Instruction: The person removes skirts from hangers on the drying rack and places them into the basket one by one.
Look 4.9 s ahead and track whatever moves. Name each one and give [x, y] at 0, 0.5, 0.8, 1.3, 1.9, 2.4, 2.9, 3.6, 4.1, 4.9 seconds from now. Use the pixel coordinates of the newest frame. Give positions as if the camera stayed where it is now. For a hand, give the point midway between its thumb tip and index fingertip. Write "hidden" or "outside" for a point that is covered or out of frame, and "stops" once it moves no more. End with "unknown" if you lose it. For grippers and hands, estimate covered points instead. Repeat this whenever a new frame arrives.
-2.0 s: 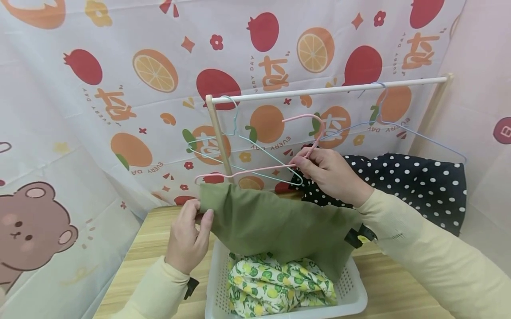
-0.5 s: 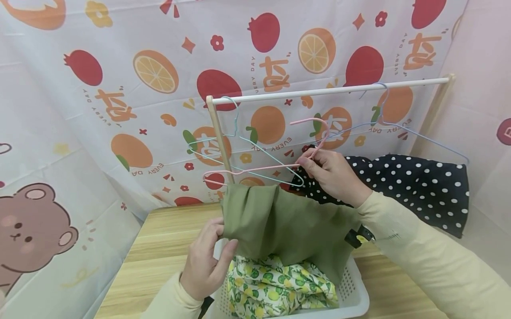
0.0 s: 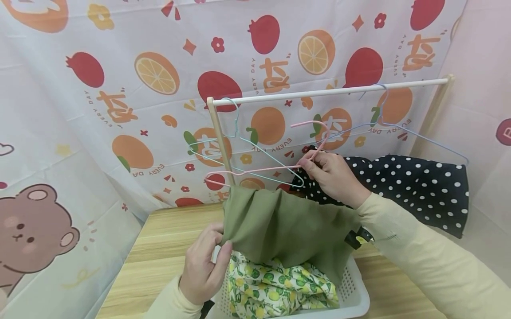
pink wire hanger: [300, 170] [300, 171] [303, 168] [305, 168] [305, 169] [300, 174] [294, 187] stops
left hand: [214, 247] [207, 249] [208, 242] [221, 250] [222, 250] [210, 216] [212, 221] [212, 233] [216, 238] [226, 250]
right hand: [288, 164] [288, 166] [291, 165] [293, 164] [292, 166] [289, 171] [280, 186] [283, 187] [280, 187] [280, 182]

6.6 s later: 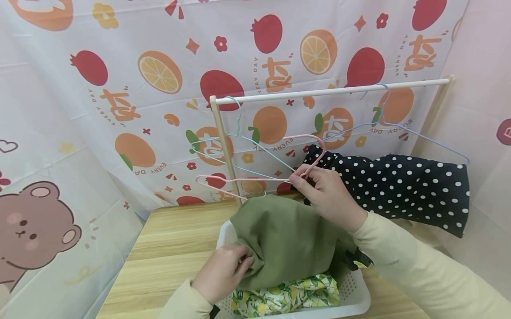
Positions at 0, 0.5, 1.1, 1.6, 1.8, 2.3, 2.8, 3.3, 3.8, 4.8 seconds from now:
olive green skirt: [289, 244] [286, 247] [283, 251] [283, 251] [283, 253] [283, 253] [284, 249] [283, 246] [283, 243] [273, 270]
pink wire hanger: [293, 183] [289, 187] [282, 195] [285, 195] [287, 194] [291, 193] [299, 188] [308, 187] [319, 183] [324, 180]
left hand: [238, 264] [228, 241] [230, 231] [227, 236] [225, 237] [221, 241] [217, 242] [211, 246] [205, 247] [212, 260]
right hand: [278, 181] [274, 186] [268, 195] [271, 192] [272, 192] [278, 191] [286, 188] [296, 184] [310, 178] [316, 173]

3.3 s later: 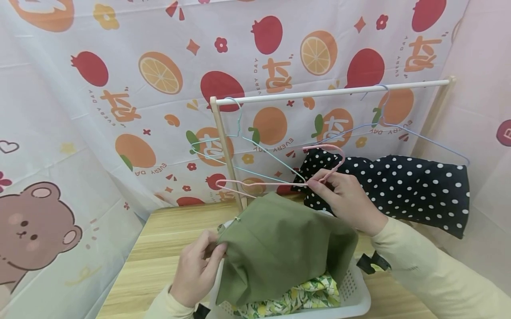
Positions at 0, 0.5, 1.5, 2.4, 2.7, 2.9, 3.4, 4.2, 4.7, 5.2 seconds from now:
olive green skirt: [283, 247] [283, 244] [273, 271] stops
pink wire hanger: [308, 188] [319, 184] [324, 181] [319, 186] [316, 193] [314, 195] [309, 209] [307, 229] stops
left hand: [211, 246] [205, 248] [212, 261] [225, 254] [219, 246] [212, 243] [208, 234] [234, 255] [235, 258] [231, 257]
right hand: [296, 185] [310, 179] [316, 173] [309, 182] [306, 189] [305, 191] [299, 205] [293, 224] [288, 228] [294, 232]

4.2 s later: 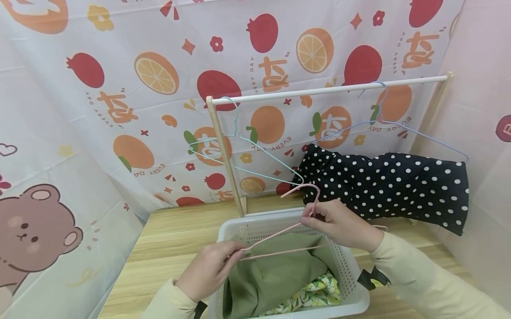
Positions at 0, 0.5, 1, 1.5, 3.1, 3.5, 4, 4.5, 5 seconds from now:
pink wire hanger: [304, 228] [302, 232] [301, 230] [294, 225] [288, 226] [300, 219] [321, 206] [335, 197] [345, 188]
left hand: [231, 254] [233, 258] [229, 257] [221, 257] [207, 256] [201, 256] [202, 263] [204, 265] [209, 278]
right hand: [290, 223] [284, 227] [291, 231] [323, 225] [348, 239] [356, 231] [377, 226] [389, 223] [398, 222]

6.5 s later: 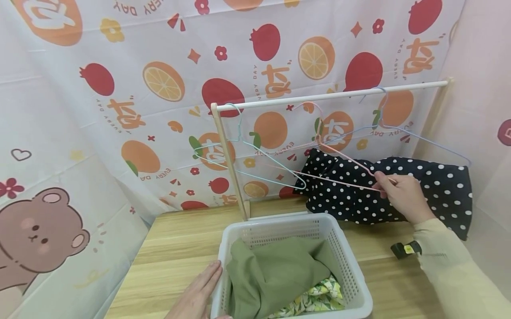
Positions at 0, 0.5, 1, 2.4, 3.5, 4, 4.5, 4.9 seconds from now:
pink wire hanger: [318, 154] [302, 140] [291, 138] [280, 147] [274, 149] stops
right hand: [365, 183] [351, 169] [338, 165] [327, 169] [344, 147] [365, 124] [374, 117] [367, 126]

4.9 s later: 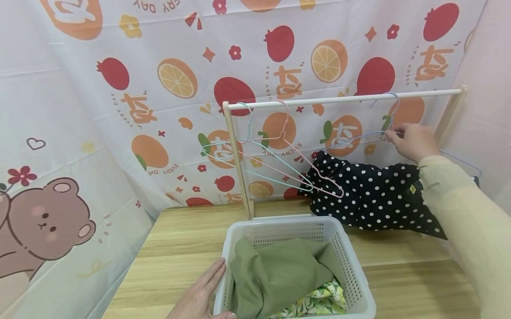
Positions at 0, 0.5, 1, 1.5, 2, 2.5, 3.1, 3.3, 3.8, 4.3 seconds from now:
blue wire hanger: [390, 139] [390, 139] [391, 138] [389, 136] [385, 131] [387, 129] [387, 138] [384, 142] [397, 149] [410, 151]
black polka dot skirt: [389, 198] [387, 196] [390, 196] [390, 195] [385, 191] [384, 188] [384, 203] [382, 207] [385, 213] [384, 212]
right hand: [377, 131] [377, 131] [378, 128] [376, 123] [373, 119] [374, 115] [375, 128] [374, 134] [384, 140] [399, 144]

